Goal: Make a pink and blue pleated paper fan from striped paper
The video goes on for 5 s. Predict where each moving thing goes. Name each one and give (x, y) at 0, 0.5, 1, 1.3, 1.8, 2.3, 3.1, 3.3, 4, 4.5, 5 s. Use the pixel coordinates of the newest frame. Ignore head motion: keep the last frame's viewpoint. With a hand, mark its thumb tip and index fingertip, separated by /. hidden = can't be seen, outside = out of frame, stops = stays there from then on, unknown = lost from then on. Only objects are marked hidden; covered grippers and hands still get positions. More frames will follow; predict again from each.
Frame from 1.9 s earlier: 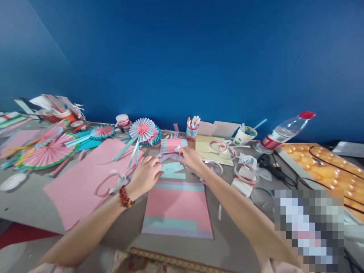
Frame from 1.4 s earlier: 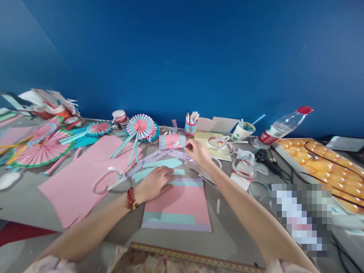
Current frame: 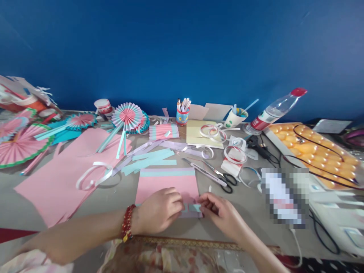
short light blue paper strip: (194, 207) (193, 207) (187, 141) hidden hidden hidden hidden hidden hidden hidden hidden
longer light blue paper strip: hidden hidden hidden hidden (160, 152) (182, 186) (195, 208) stops
left hand: (182, 213)/(183, 213) (180, 216)/(182, 214) (181, 213)/(181, 212) (181, 216)/(182, 212) (181, 215)/(183, 212) (170, 182)/(169, 186) (176, 217)/(184, 214) (177, 218)/(185, 214) (176, 217)/(187, 211) (175, 218)/(189, 211) (175, 220)/(188, 210)
right hand: (202, 207)/(199, 206) (202, 206)/(198, 205) (184, 144)/(179, 140) (168, 150)/(161, 146) (163, 151)/(160, 152) (197, 183)/(193, 186) (203, 205)/(203, 208) (203, 204)/(204, 208) (202, 202)/(202, 207) (202, 203)/(202, 207) (205, 204)/(203, 207)

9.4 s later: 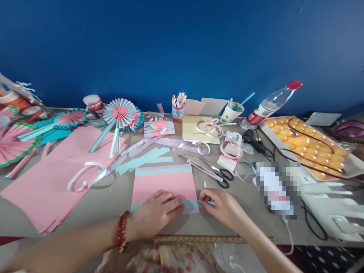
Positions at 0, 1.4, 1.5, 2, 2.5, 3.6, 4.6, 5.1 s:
longer light blue paper strip: (193, 204) (194, 204) (194, 204) (196, 203) (208, 202) (189, 205) stops
left hand: (173, 214)/(184, 207) (174, 215)/(184, 207) (173, 214)/(184, 207) (177, 219)/(186, 210) (187, 231)/(194, 206) (186, 208)/(185, 211) stops
right hand: (202, 201)/(203, 204) (202, 201)/(204, 204) (202, 201)/(204, 204) (203, 201)/(203, 201) (208, 203)/(205, 199) (208, 212)/(197, 206) stops

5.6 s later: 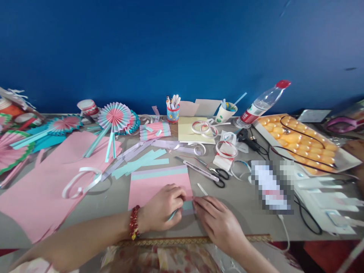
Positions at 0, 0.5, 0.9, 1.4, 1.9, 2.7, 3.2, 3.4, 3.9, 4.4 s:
pink paper sheet with blue and lilac stripes: (159, 187) (159, 187) (159, 187) (158, 190) (158, 189) (158, 189) (167, 193) (164, 194) (179, 181) (168, 175)
longer light blue paper strip: (185, 206) (183, 207) (181, 207) (183, 197) (209, 188) (233, 193) (200, 137) stops
left hand: (181, 211)/(181, 213) (182, 209)/(182, 211) (183, 208)/(182, 211) (192, 230)/(196, 204) (189, 227)/(195, 202) (188, 225)/(195, 202) (158, 206)/(169, 190) (152, 198)/(157, 177) (147, 182)/(154, 167) (162, 201)/(164, 176)
right hand: (203, 214)/(193, 208) (193, 222)/(191, 205) (191, 230)/(192, 207) (199, 204)/(192, 190) (207, 186)/(206, 179) (228, 191)/(226, 188) (208, 169)/(212, 153) (189, 188)/(188, 169) (199, 169)/(194, 165) (176, 202)/(179, 179)

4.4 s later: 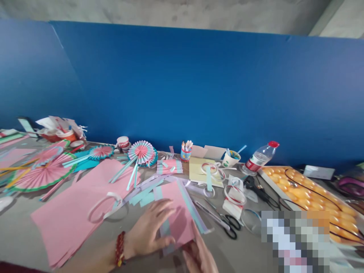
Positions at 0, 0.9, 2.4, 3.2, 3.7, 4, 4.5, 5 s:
pink paper sheet with blue and lilac stripes: (179, 212) (173, 204) stops
left hand: (174, 239)/(177, 211) (161, 230)/(159, 234) (152, 220)/(152, 224) stops
right hand: (186, 245)/(189, 219) (192, 237)/(191, 242) (189, 226)/(191, 232) stops

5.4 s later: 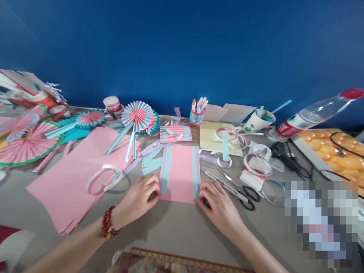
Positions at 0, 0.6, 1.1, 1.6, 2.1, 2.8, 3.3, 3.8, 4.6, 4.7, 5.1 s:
left hand: (156, 192)/(158, 195) (156, 192)/(158, 193) (157, 194)/(166, 185) (157, 200)/(178, 199) (150, 208)/(165, 199) (147, 210)/(161, 203) (171, 234)/(179, 199) (172, 237)/(178, 199) (153, 221)/(160, 196) (153, 220)/(160, 197) (142, 205)/(150, 194)
right hand: (199, 197)/(202, 202) (198, 197)/(202, 202) (198, 198)/(202, 202) (199, 197)/(201, 202) (198, 198)/(202, 201) (200, 198)/(198, 199) (206, 197)/(198, 197) (195, 205)/(187, 198) (209, 210)/(200, 202) (204, 204)/(199, 198) (190, 196)/(190, 198)

